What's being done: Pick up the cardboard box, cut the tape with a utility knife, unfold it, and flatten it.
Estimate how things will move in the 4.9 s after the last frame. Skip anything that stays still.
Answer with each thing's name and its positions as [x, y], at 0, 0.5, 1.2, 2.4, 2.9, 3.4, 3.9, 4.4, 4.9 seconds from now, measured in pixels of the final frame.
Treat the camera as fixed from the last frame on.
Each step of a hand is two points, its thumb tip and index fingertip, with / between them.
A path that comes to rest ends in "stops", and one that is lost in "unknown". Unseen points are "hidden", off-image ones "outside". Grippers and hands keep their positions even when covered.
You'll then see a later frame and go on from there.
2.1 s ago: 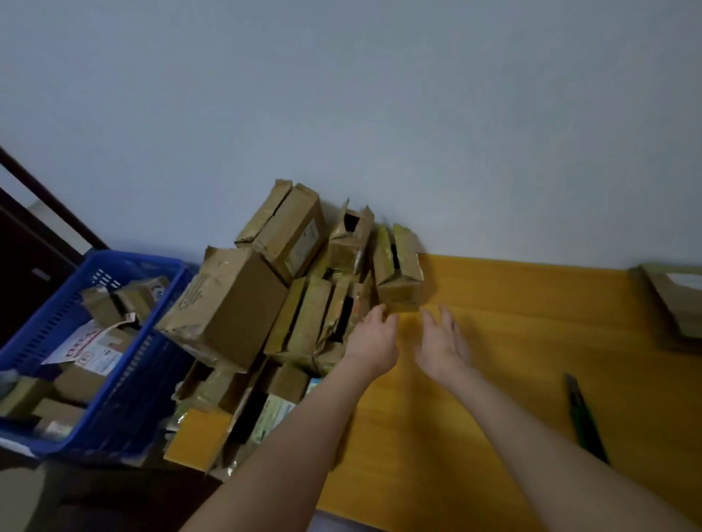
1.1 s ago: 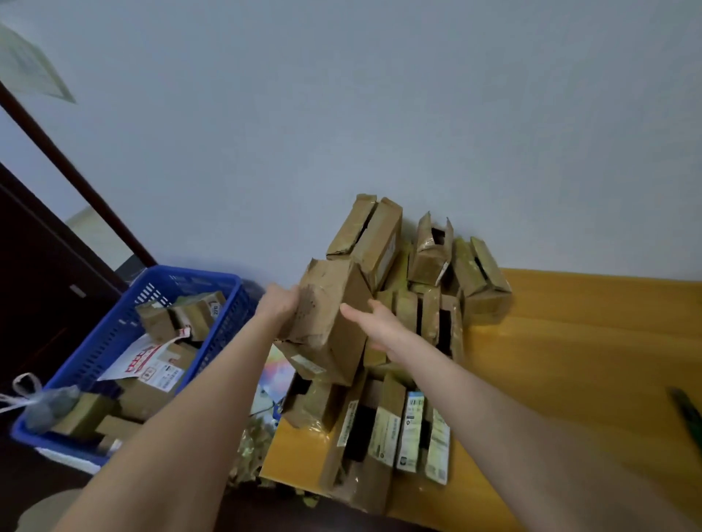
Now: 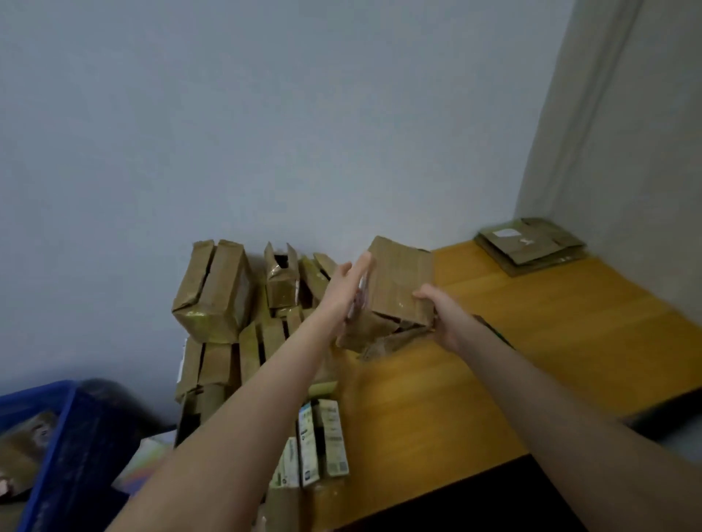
brown cardboard box with shipping label: [389, 296] [416, 333] [414, 330] [408, 348] [402, 352] [399, 333] [401, 337] stops
green and black utility knife: [494, 331] [494, 331] [504, 347] [435, 324] [422, 323] [422, 311] [428, 319] [425, 352] [428, 352]
left hand: [368, 250]/[352, 261] [409, 312]/[402, 314] [445, 316]/[398, 285] [409, 320]/[373, 316] [390, 319]/[369, 310] [384, 295]/[368, 285] [383, 305]/[371, 290] [391, 310]/[375, 291] [391, 310]/[373, 295]
right hand: [408, 295]/[410, 287] [434, 307]/[440, 308] [481, 340]/[490, 324] [419, 321]/[428, 310] [410, 318]/[411, 313] [407, 302]/[414, 299] [418, 306]/[419, 307] [418, 344]/[421, 321] [419, 341]/[420, 307]

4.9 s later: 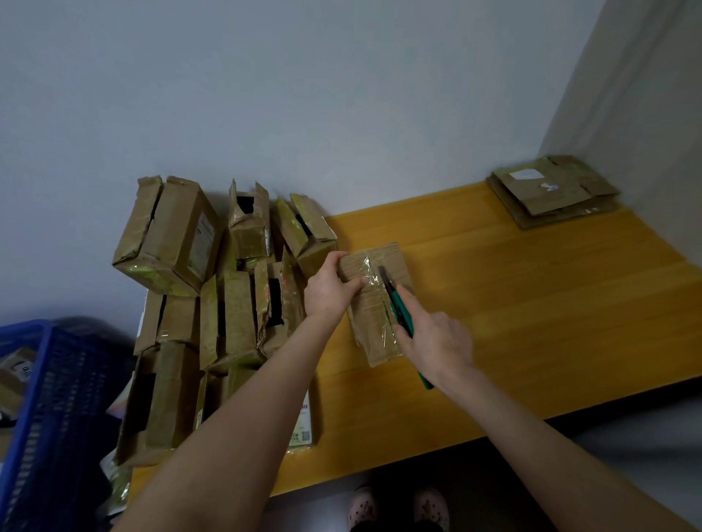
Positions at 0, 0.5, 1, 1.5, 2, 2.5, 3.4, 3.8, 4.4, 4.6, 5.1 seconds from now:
brown cardboard box with shipping label: [376, 304] [379, 301] [378, 294] [385, 288] [382, 297] [384, 299] [386, 296] [390, 295] [396, 294] stops
green and black utility knife: [406, 326] [402, 320] [401, 318] [413, 313] [413, 294] [409, 315] [406, 323] [415, 306] [425, 303] [425, 304] [435, 328]
left hand: [366, 275]/[347, 254] [346, 258]/[343, 252] [360, 256]/[353, 242] [358, 252]/[351, 245] [375, 273]/[351, 242] [375, 268]/[355, 244] [361, 263]/[350, 249] [368, 258]/[356, 244] [375, 257]/[362, 245] stops
right hand: [394, 317]/[400, 276] [392, 312]/[400, 271] [393, 312]/[400, 271] [403, 307]/[414, 266] [405, 287]/[411, 284] [398, 308]/[400, 268] [406, 318]/[402, 276] [409, 295]/[407, 265] [418, 298]/[416, 271] [419, 300]/[416, 270] [426, 319]/[420, 296]

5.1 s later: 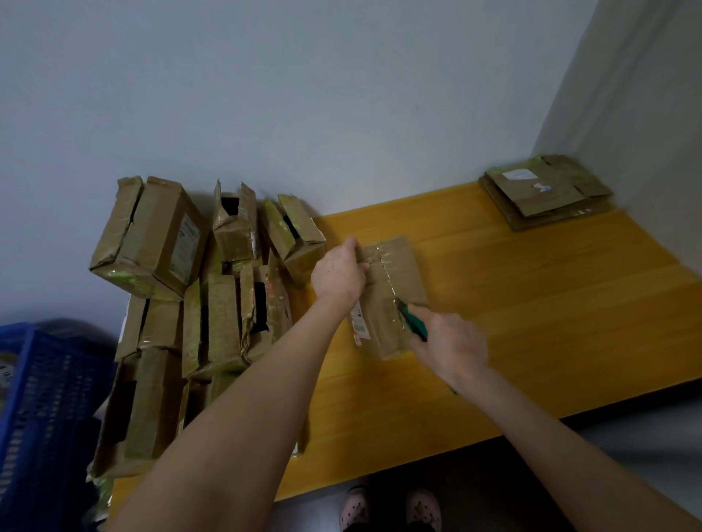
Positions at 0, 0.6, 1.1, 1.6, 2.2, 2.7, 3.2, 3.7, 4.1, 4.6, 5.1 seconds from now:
brown cardboard box with shipping label: [387, 297] [369, 300] [371, 317] [366, 315] [361, 316] [360, 316] [382, 320] [381, 316] [374, 323] [371, 320] [369, 316]
green and black utility knife: [422, 335] [452, 330] [434, 319] [455, 342] [451, 352] [453, 372] [466, 317] [433, 299] [422, 323] [451, 315] [466, 342]
left hand: [363, 257]/[353, 247] [332, 272]/[316, 267] [382, 342]/[397, 265] [388, 341]/[394, 270] [388, 342]/[386, 273] [387, 341]/[386, 275] [385, 348]/[421, 297] [372, 301]/[340, 286] [394, 325]/[353, 275] [402, 344]/[389, 270] [398, 340]/[383, 273]
right hand: [413, 325]/[408, 301] [440, 325]/[442, 305] [429, 310]/[429, 305] [447, 328]/[454, 305] [439, 344]/[440, 313] [440, 368]/[438, 331] [458, 309]/[455, 309] [426, 291]/[428, 297] [420, 317]/[418, 317] [444, 305]/[443, 308] [458, 330]/[458, 309]

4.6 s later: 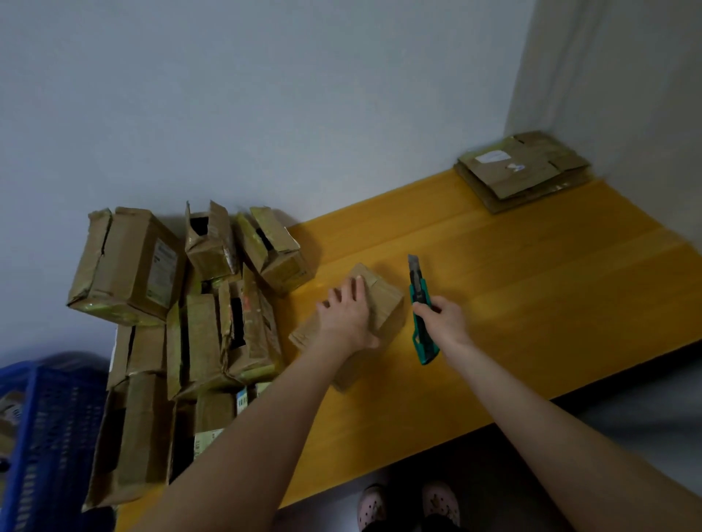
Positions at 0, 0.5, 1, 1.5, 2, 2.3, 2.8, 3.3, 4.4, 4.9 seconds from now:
brown cardboard box with shipping label: [347, 324] [345, 320] [344, 322] [344, 322] [344, 322] [349, 334] [360, 334] [352, 341] [348, 347] [343, 348]
green and black utility knife: [422, 310] [438, 336] [435, 337] [446, 345] [422, 322] [416, 310] stops
left hand: [379, 344]/[360, 272] [375, 341]/[356, 275] [375, 341]/[356, 276] [377, 337]/[355, 275] [341, 306]/[309, 288] [347, 323]/[320, 320] [363, 329]/[319, 284] [337, 318]/[331, 319] [326, 306]/[317, 325] [344, 351]/[306, 339]
right hand: [415, 301]/[416, 303] [430, 325]/[431, 303] [426, 333]/[421, 304] [436, 340]/[428, 313] [414, 323]/[428, 300] [402, 299]/[415, 295] [372, 323]/[381, 328] [366, 325]/[376, 322] [367, 326]/[374, 319] [371, 307]/[370, 303]

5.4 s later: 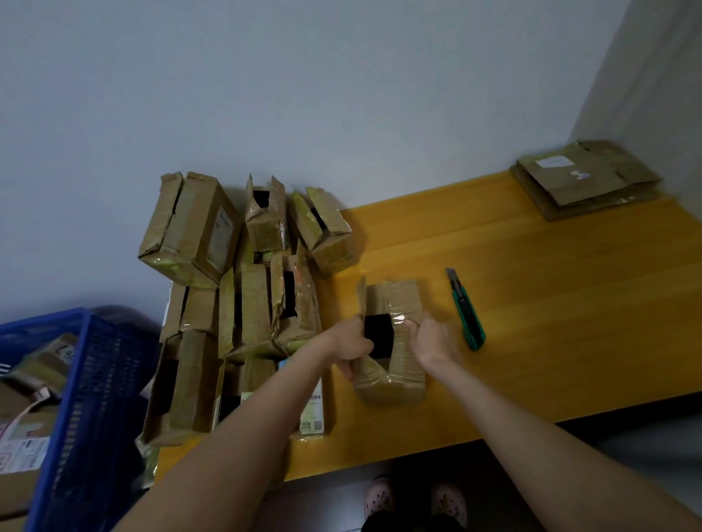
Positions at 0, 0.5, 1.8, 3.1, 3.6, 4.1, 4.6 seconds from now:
brown cardboard box with shipping label: [389, 341] [392, 309] [405, 302] [399, 274] [382, 230] [413, 239] [380, 247]
left hand: [366, 347]/[369, 331] [368, 322]/[365, 310] [378, 291]/[375, 304] [367, 238]/[366, 243] [360, 241]/[313, 230] [330, 223]/[350, 249] [331, 209]/[348, 231]
right hand: [409, 316]/[425, 311] [414, 293]/[423, 304] [400, 307]/[448, 276] [444, 241]/[449, 250] [449, 230]/[449, 251] [471, 250]/[471, 245] [453, 288]/[444, 265]

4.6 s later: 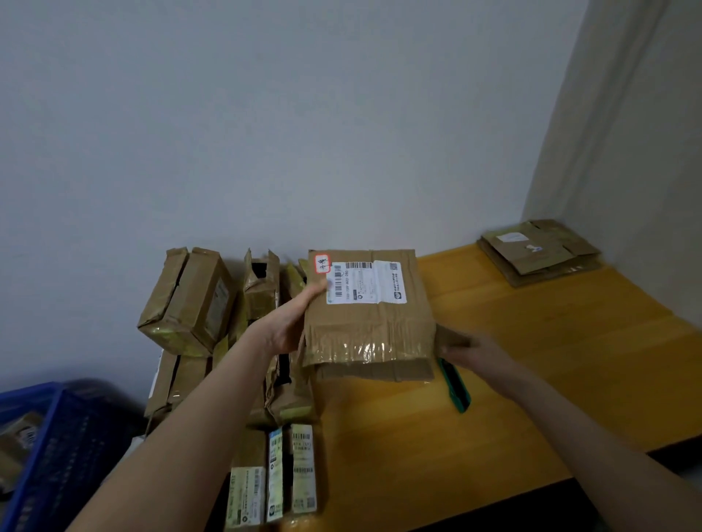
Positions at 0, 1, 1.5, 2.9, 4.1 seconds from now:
brown cardboard box with shipping label: [371, 315] [397, 331] [389, 342] [385, 366] [409, 351]
left hand: [328, 282]/[342, 300] [375, 324]/[335, 300] [369, 320]/[329, 314] [358, 333]/[319, 339] [376, 341]/[343, 342]
right hand: [437, 351]/[427, 330] [424, 331]/[426, 320] [422, 343]/[426, 336] [450, 352]/[449, 347] [467, 304]/[461, 321]

